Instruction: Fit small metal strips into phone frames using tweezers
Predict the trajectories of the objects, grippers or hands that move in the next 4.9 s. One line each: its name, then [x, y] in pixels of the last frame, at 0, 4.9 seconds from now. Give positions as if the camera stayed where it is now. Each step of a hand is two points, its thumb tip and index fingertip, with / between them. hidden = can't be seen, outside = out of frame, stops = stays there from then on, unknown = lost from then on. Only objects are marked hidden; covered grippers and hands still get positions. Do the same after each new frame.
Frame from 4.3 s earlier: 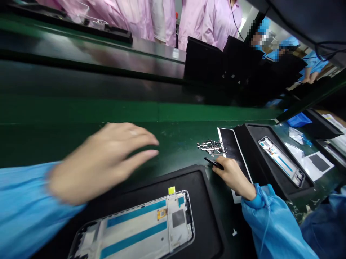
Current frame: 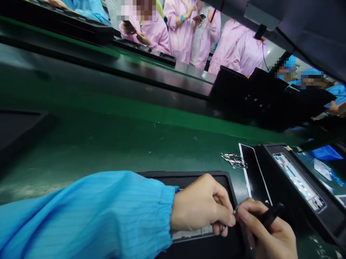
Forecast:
left hand: [247, 226]/[233, 224] [199, 189]/[198, 196]

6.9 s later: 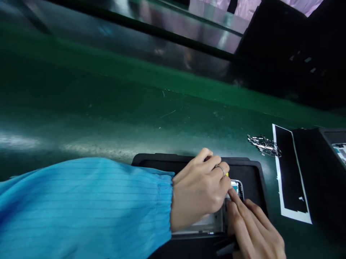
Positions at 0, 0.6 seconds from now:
left hand: [226, 178]/[219, 190] [215, 179]/[213, 193]

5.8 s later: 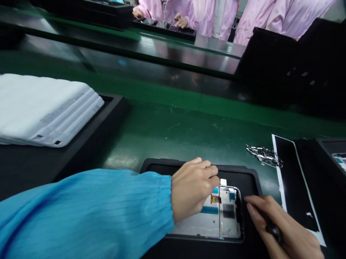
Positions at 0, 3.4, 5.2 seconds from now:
left hand: [215, 183]/[208, 193] [220, 185]/[217, 199] [223, 185]/[220, 196]

